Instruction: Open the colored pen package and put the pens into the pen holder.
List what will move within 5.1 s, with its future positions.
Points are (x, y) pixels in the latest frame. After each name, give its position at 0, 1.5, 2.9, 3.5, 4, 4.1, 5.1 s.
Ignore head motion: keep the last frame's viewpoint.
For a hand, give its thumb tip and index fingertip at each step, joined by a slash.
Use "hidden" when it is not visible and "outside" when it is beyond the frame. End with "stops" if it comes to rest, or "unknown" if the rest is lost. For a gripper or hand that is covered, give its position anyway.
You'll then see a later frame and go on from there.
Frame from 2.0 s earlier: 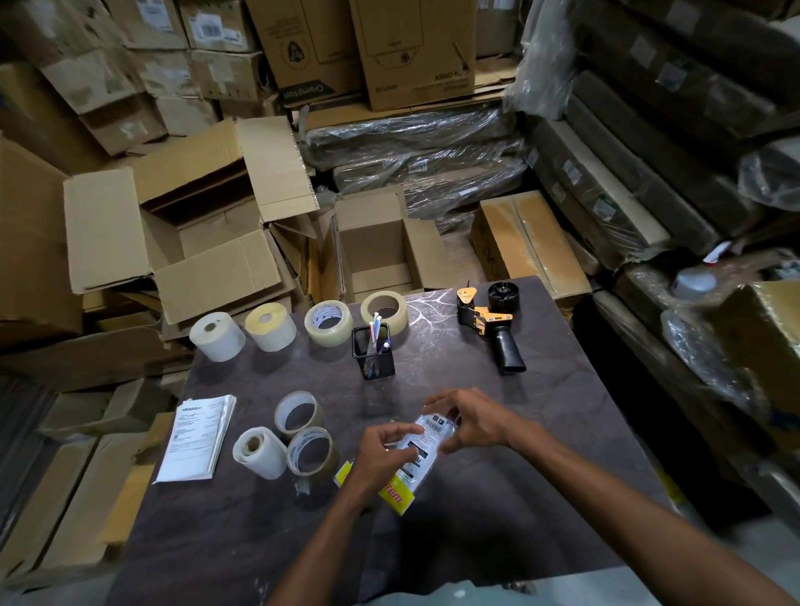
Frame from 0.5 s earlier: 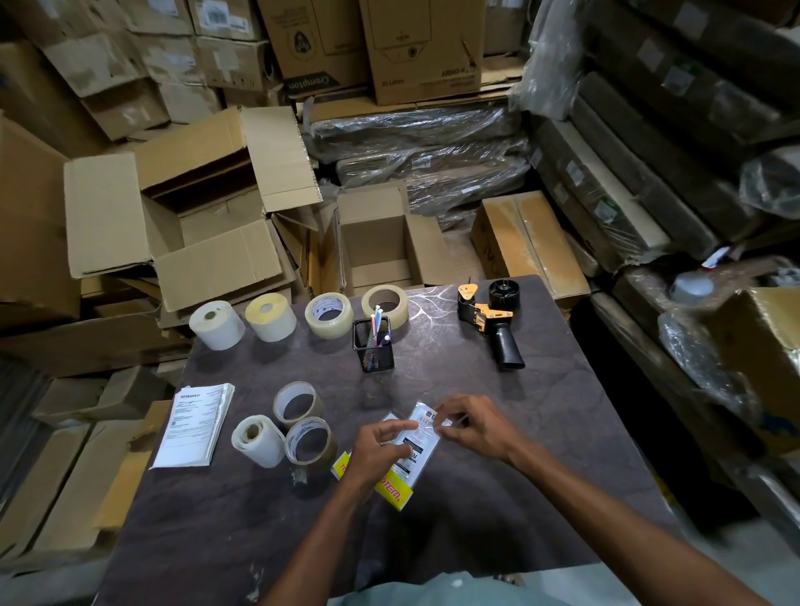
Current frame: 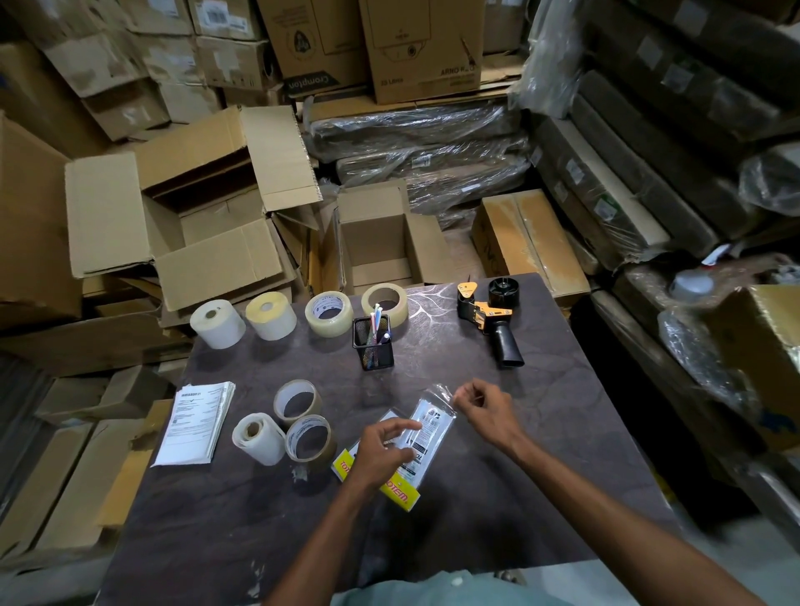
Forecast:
clear pen package with yellow header: (416, 452) (415, 424) (409, 397) (386, 390) (385, 416) (392, 426) (397, 462)
bunch of colored pens: hidden (431, 425) (437, 425) (430, 416) (456, 398) (451, 396) (383, 384)
left hand: (413, 459)/(420, 430) (405, 440)/(431, 407) (401, 408)/(432, 379) (378, 407)/(403, 374) (398, 440)/(392, 398) (405, 449)/(396, 406) (375, 362)/(393, 368)
right hand: (457, 401)/(459, 403) (438, 430)/(423, 419) (441, 410)/(426, 418) (446, 422)/(440, 415) (472, 408)/(469, 400) (468, 406)/(464, 398) (396, 395)/(391, 384)

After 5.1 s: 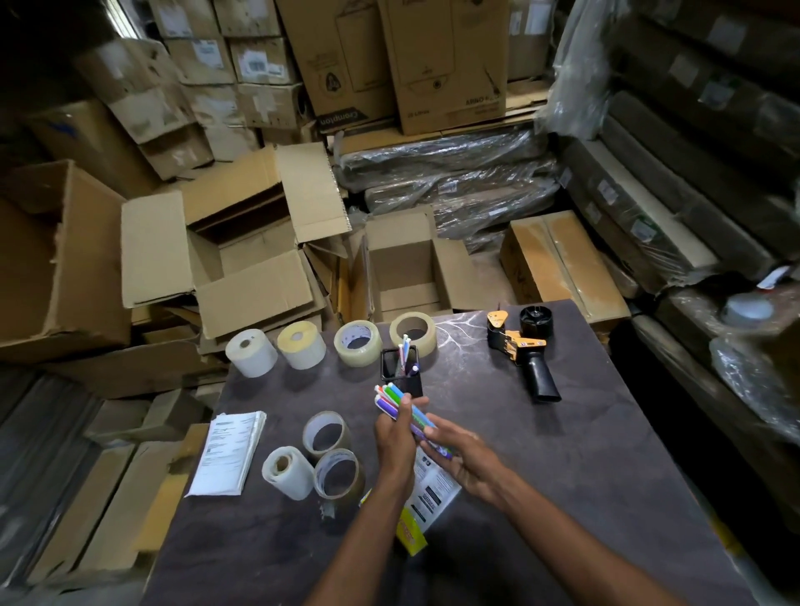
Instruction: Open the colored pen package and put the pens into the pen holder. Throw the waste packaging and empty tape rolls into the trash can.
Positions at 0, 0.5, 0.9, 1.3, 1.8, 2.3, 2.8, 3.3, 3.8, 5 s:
clear pen package with yellow header: (426, 504) (426, 504) (426, 504) (426, 504) (429, 497) (431, 506) (422, 493) (415, 497) (411, 523) (437, 483)
clear pen package with yellow header: (372, 494) (372, 494) (372, 494) (372, 494) (372, 494) (400, 479) (397, 476) (383, 495) (393, 524) (418, 493)
bunch of colored pens: (411, 419) (361, 331) (407, 356) stops
left hand: (403, 398)/(421, 404) (351, 315)/(363, 319) (410, 326)/(394, 322) (376, 374)/(384, 369) (417, 467)/(417, 451) (425, 498)/(424, 456) (411, 496)/(408, 458) (412, 501)/(405, 458) (402, 504)/(396, 459) (337, 507)/(323, 497)
right hand: (425, 433)/(420, 420) (442, 413)/(428, 426) (460, 409)/(445, 423) (447, 405)/(436, 421) (454, 460)/(453, 450) (458, 462)/(448, 467) (451, 475)/(448, 471) (436, 489)/(450, 487) (419, 510)/(431, 500) (443, 482)/(435, 468)

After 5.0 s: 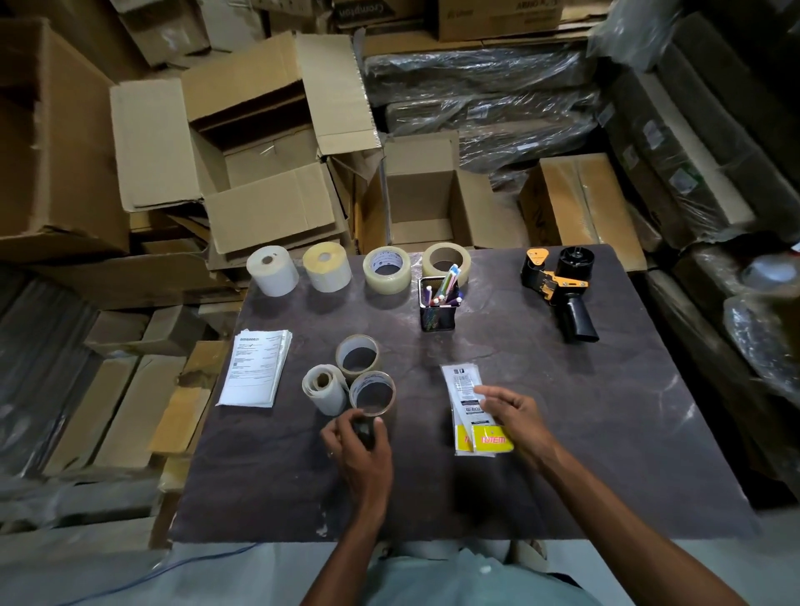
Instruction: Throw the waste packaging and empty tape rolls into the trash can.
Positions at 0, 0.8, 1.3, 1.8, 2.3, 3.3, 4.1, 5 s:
clear pen package with yellow header: (475, 409) (475, 420) (540, 428) (687, 438) (744, 439) (674, 464) (619, 458) (619, 458)
clear pen package with yellow header: (461, 416) (464, 429) (548, 445) (736, 462) (791, 444) (704, 453) (642, 445) (642, 445)
empty brown tape roll: (372, 396) (399, 407) (488, 424) (631, 435) (707, 408) (634, 447) (608, 451) (608, 451)
left hand: (381, 423)/(367, 413) (409, 435)/(412, 432) (523, 463)/(522, 464) (729, 486)/(725, 483) outside (696, 435)/(687, 443) (639, 446)/(643, 442) (740, 394)/(739, 395)
right hand: (484, 408)/(475, 395) (490, 424)/(482, 411) (572, 436)/(562, 423) (764, 456)/(753, 442) outside (733, 450)/(727, 439) (677, 446)/(666, 443) (774, 398)/(772, 398)

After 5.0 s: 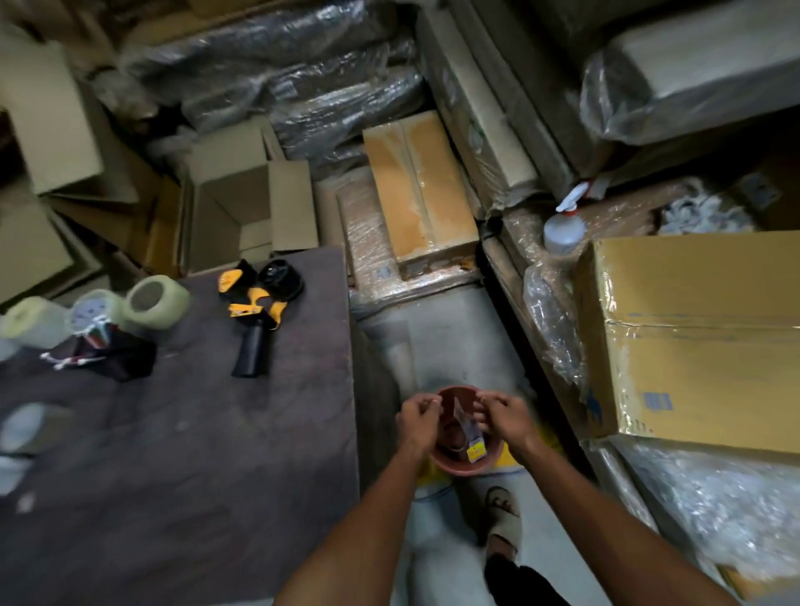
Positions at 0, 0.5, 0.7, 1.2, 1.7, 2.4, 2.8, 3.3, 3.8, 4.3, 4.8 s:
empty brown tape roll: (35, 429) (35, 429) (35, 429) (35, 429) (35, 429) (35, 429) (33, 426) (21, 429) (57, 450) (159, 479) (319, 511)
used white label roll: (11, 475) (11, 475) (11, 475) (11, 475) (11, 475) (11, 462) (12, 457) (5, 459) (22, 466) (119, 466) (251, 478)
left hand: (436, 404)/(440, 404) (311, 444)/(319, 439) (229, 501)/(238, 499) (64, 573)/(70, 568) outside outside outside outside outside (73, 504)/(77, 476) (226, 526)/(221, 485)
right hand: (482, 400)/(474, 403) (350, 427)/(342, 429) (260, 476)/(256, 472) (111, 528)/(97, 532) (35, 477)/(24, 482) (11, 462)/(47, 413) outside/(27, 414) outside/(15, 415) (16, 483)/(51, 439) (114, 516)/(156, 471) (271, 549)/(336, 503)

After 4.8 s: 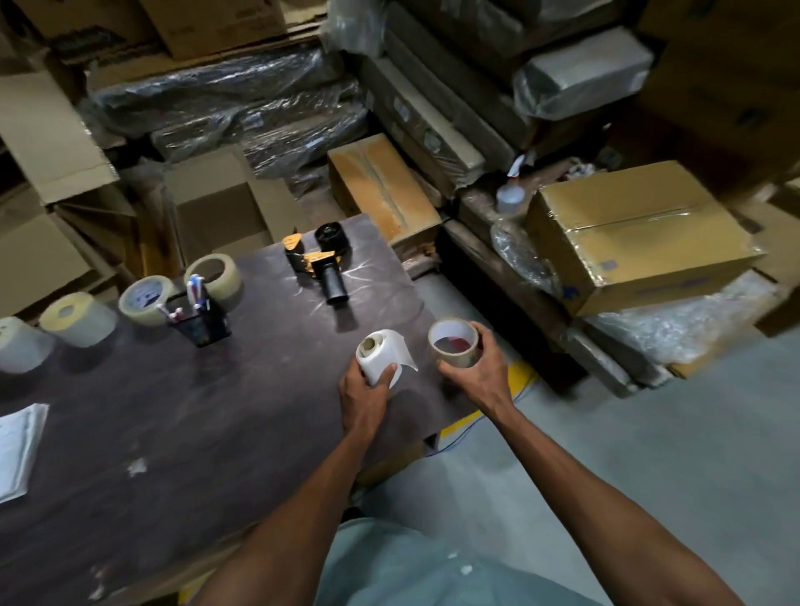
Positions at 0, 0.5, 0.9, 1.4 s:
empty brown tape roll: (454, 344) (508, 307) (519, 298) (509, 311)
used white label roll: (381, 356) (452, 296) (470, 285) (468, 312)
left hand: (398, 363)/(374, 350) (463, 305)/(442, 296) (483, 291)/(460, 287) (480, 317)/(457, 318)
right hand: (438, 364)/(469, 326) (491, 320)/(522, 292) (504, 306)/(531, 288) (501, 316)/(516, 303)

